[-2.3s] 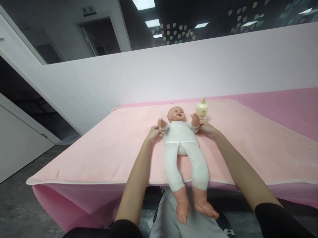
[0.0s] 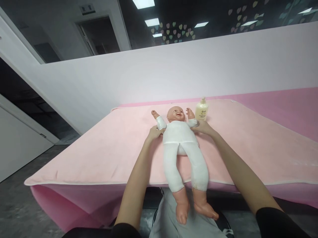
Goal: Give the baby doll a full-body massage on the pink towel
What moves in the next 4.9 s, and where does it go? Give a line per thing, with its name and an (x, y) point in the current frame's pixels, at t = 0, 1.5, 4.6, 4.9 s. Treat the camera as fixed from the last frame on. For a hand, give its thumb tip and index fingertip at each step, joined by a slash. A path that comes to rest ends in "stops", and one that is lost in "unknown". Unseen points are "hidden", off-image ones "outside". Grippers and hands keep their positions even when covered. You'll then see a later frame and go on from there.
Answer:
baby doll with white cloth body: (179, 139) (179, 132) (185, 133) (182, 132)
left hand: (166, 130)/(163, 129) (167, 130)/(171, 127) (175, 146)/(171, 144) (168, 135)/(165, 135)
right hand: (190, 129)/(190, 123) (204, 120)/(204, 119) unknown

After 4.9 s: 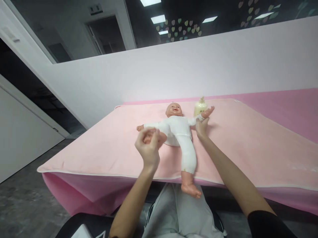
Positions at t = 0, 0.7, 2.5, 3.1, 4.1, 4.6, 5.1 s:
left hand: (161, 132)/(158, 132) (163, 145)/(161, 142) (161, 144)/(164, 143) (161, 150)/(162, 150) (155, 162)/(156, 162) (153, 122)/(152, 121) (155, 130)/(156, 129)

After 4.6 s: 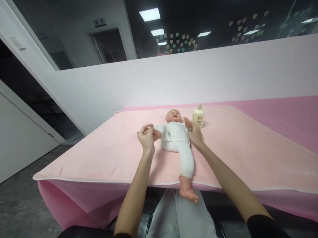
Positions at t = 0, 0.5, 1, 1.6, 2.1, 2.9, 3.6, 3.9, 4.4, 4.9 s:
baby doll with white cloth body: (177, 136) (177, 136) (176, 135) (176, 135) (176, 135) (175, 136) (174, 137) stops
left hand: (154, 128)/(153, 127) (157, 135)/(157, 134) (150, 159)/(151, 159) (163, 170)/(154, 152) (168, 133)/(167, 130) (153, 127)/(154, 127) (149, 128)/(152, 126) (149, 128)/(148, 126) (163, 130)/(165, 122) (167, 129)/(166, 121)

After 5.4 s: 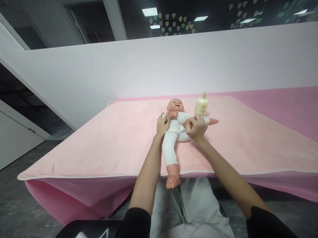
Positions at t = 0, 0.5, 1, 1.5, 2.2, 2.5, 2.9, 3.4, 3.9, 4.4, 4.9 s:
left hand: (170, 119)/(168, 112) (169, 119)/(167, 112) (169, 119)/(167, 112) (165, 114)/(161, 109) unknown
right hand: (190, 123)/(190, 126) (191, 122)/(191, 125) (191, 123)/(190, 125) (194, 127)/(193, 128) (213, 167)/(208, 163) (214, 173)/(215, 167) (213, 172)/(215, 167) (213, 171)/(214, 167) (205, 131)/(203, 130) (193, 125)/(190, 124) (194, 125)/(190, 124)

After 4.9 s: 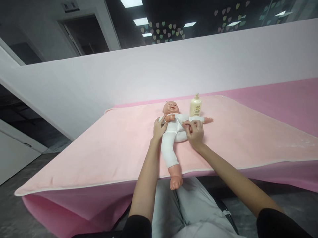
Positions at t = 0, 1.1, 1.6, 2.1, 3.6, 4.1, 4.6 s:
right hand: (189, 125)/(186, 125) (190, 124)/(186, 124) (191, 128)/(186, 128) (209, 164)/(205, 161) (212, 163)/(208, 162) (192, 128)/(186, 130) (183, 127)/(180, 129)

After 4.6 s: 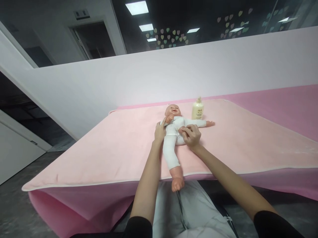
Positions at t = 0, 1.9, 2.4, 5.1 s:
left hand: (164, 126)/(165, 117) (160, 124)/(155, 116) (163, 128)/(166, 117) (153, 125)/(144, 119)
right hand: (185, 130)/(182, 131) (210, 143)/(205, 143) (194, 126)/(190, 126) (207, 167)/(208, 166)

